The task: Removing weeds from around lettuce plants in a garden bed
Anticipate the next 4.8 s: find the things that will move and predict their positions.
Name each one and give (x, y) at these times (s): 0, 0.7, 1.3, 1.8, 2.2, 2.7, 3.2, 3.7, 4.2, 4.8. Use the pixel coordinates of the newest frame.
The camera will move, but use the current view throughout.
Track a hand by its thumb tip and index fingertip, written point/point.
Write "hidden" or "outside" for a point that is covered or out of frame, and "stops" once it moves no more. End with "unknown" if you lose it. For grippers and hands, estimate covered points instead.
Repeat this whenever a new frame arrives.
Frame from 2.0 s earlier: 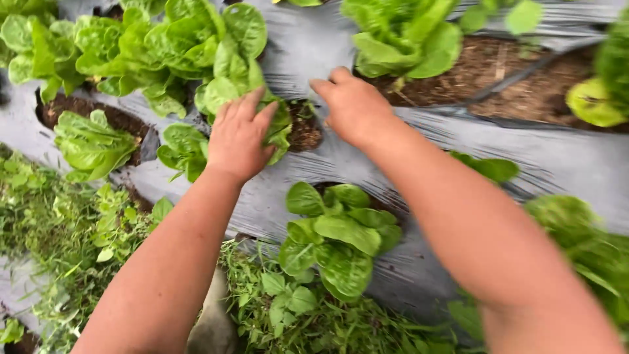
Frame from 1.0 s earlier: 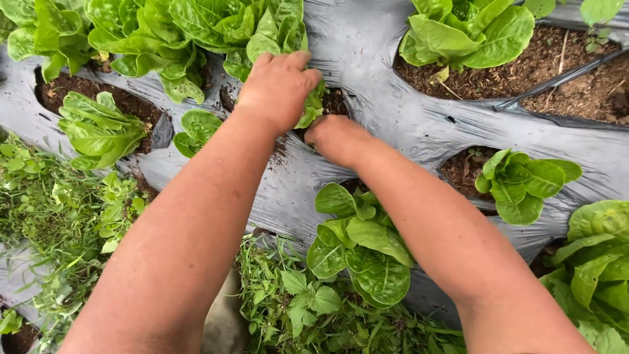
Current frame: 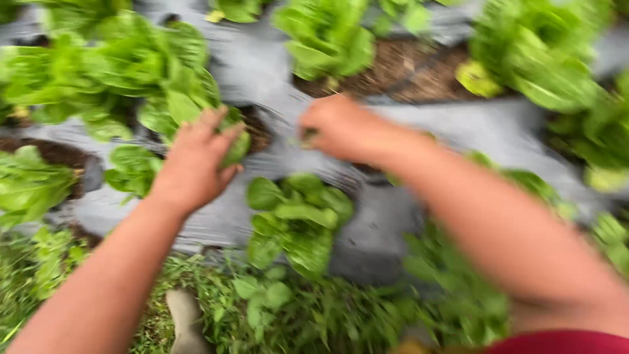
weed sprig with holey leaves: hidden outside outside outside outside (593, 246) (609, 219) (566, 177) (546, 173) (526, 176)
left hand: (238, 172)/(243, 128) (451, 345)/(472, 328) (485, 277)/(500, 264) (479, 286)/(480, 260) (548, 272)/(571, 228) (567, 244)/(572, 236) (599, 228)/(602, 223) (548, 195)/(552, 195) (541, 192)/(538, 168) (523, 189)/(515, 178)
right hand: (313, 140)/(310, 136) (538, 298)/(561, 290) (589, 276)/(591, 282) (563, 255)/(583, 263) outside (593, 261)/(597, 273) (584, 244)/(586, 250) (559, 229)/(560, 227) (534, 224)/(528, 215) (502, 203)/(497, 199)

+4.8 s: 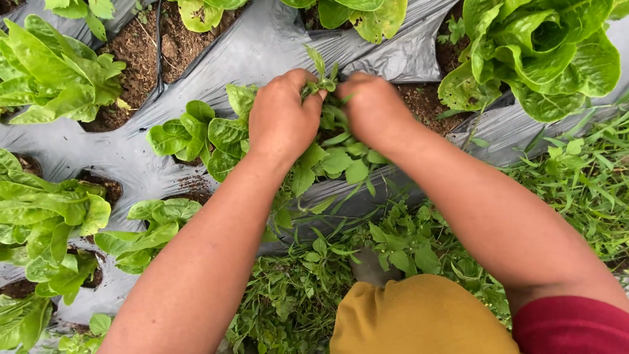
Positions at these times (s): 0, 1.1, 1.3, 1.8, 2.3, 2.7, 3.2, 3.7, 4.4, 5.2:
bunch of leafy weeds: (344, 155) (377, 153) (371, 148) (424, 131) (338, 159) (359, 143) (352, 113) (339, 131) (344, 179) (332, 156)
weed sprig with holey leaves: (320, 77) (361, 104) (346, 107) (339, 95) (355, 198) (364, 235) (316, 191) (256, 156) (244, 193) (248, 175)
left hand: (321, 93)/(316, 84) (353, 124)/(358, 107) (337, 128)/(341, 108) (355, 125)/(347, 133) (353, 230)/(358, 190) (352, 254)/(362, 240) (320, 213)/(329, 194) (291, 171)/(298, 159) (238, 205)/(251, 201) (306, 143)/(301, 149)
right hand: (349, 107)/(341, 106) (397, 145)/(390, 120) (395, 133)/(388, 136) (448, 117)/(425, 113) (360, 166)/(364, 156) (369, 119)/(365, 130) (360, 113)/(342, 117) (348, 114)/(340, 111) (345, 163)/(338, 171) (329, 157)/(328, 160)

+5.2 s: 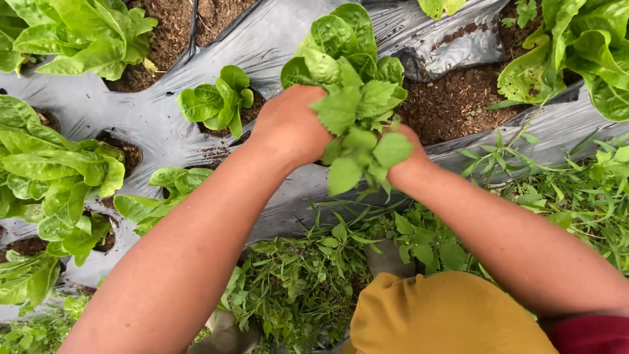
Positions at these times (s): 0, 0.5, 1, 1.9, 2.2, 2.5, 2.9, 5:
bunch of leafy weeds: (362, 138) (376, 120) (476, 81) (351, 116) (358, 115) (371, 96) (415, 94) (289, 129)
weed sprig with holey leaves: (274, 149) (281, 133) (321, 158) (236, 115) (230, 84) (279, 66) hidden hidden
left hand: (342, 119)/(333, 126) (279, 159)/(288, 141) (333, 179)/(330, 176) (263, 122)/(269, 117) (244, 88)/(248, 89) (284, 92)/(280, 66) (335, 229)/(375, 184) unknown
right hand: (357, 139)/(354, 143) (399, 125)/(394, 121) (437, 122)/(430, 111) (373, 122)/(378, 108) (380, 124)/(383, 110) (382, 106)/(381, 85) (401, 76)/(399, 41) (340, 133)/(322, 122)

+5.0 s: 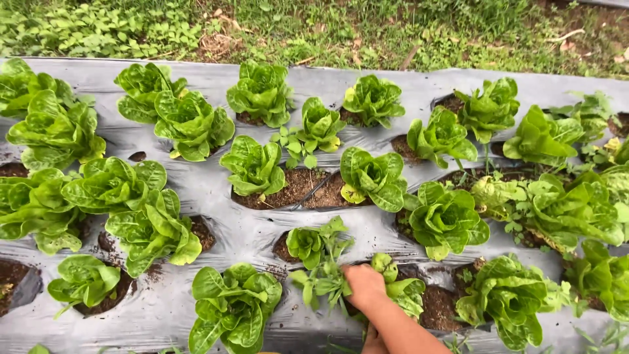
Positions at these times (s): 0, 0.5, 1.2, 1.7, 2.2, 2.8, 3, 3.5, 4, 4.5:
bunch of leafy weeds: (322, 275) (319, 280) (399, 246) (395, 251) (459, 257) (423, 276) (420, 274) (497, 279) (485, 271) (412, 218)
right hand: (358, 294)/(347, 282) (353, 288)/(344, 285) (416, 290)/(400, 272) (403, 288)/(396, 271) (453, 297)/(456, 289) (426, 300)/(425, 299) (429, 301)/(423, 287) (452, 296)/(456, 288) (441, 288)/(451, 286) (405, 229)/(421, 237)

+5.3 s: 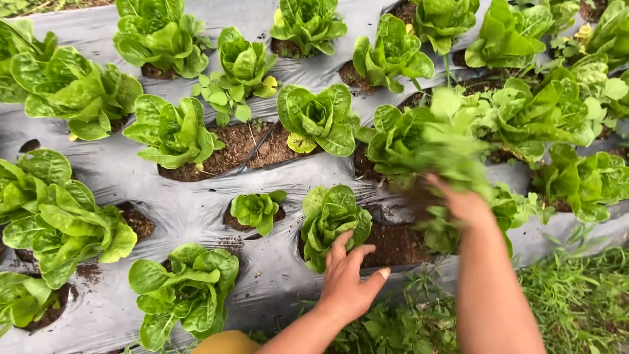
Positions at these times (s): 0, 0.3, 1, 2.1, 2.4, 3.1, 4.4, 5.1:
bunch of leafy weeds: (447, 157) (442, 212) (574, 194) (464, 194) (472, 191) (439, 191) (453, 209) (486, 205)
left hand: (386, 270)/(375, 251) (387, 268)/(375, 249) (404, 284)/(397, 258) (466, 260)/(458, 243) (472, 252)/(462, 235) (470, 242)/(459, 227) (460, 214)/(456, 196) (464, 210)/(461, 188)
right hand: (426, 178)/(447, 208) (414, 233)/(421, 244) (550, 268)/(536, 249) (476, 224)/(465, 218) (477, 211)/(459, 205) (449, 196)/(448, 197) (466, 227)/(458, 230) (499, 216)/(492, 221)

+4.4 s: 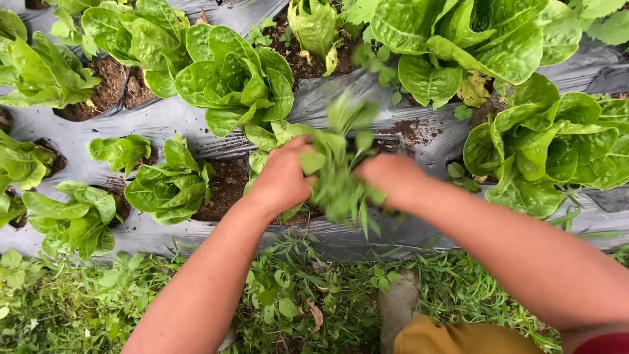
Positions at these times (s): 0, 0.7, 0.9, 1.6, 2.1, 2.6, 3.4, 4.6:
bunch of leafy weeds: (344, 167) (362, 170) (347, 247) (341, 280) stops
thin grass weed sprig: hidden hidden hidden (319, 241) (314, 236) (301, 229) (429, 150) (573, 150)
small weed clump: (460, 177) (460, 177) (460, 177) (460, 177) (460, 177) (460, 177) hidden outside
left hand: (314, 180)/(325, 154) (317, 175)/(327, 144) (321, 172)/(328, 142) (318, 252)/(296, 248) (312, 243)/(301, 253) (300, 249)/(290, 243) (423, 191)/(408, 183) (566, 176)/(530, 177)
right hand: (365, 192)/(363, 192) (394, 184)/(390, 189) (385, 266)/(375, 260) (378, 278)/(381, 264) (397, 258)/(398, 247) (451, 209)/(476, 187) (489, 185)/(485, 184) (602, 165)/outside

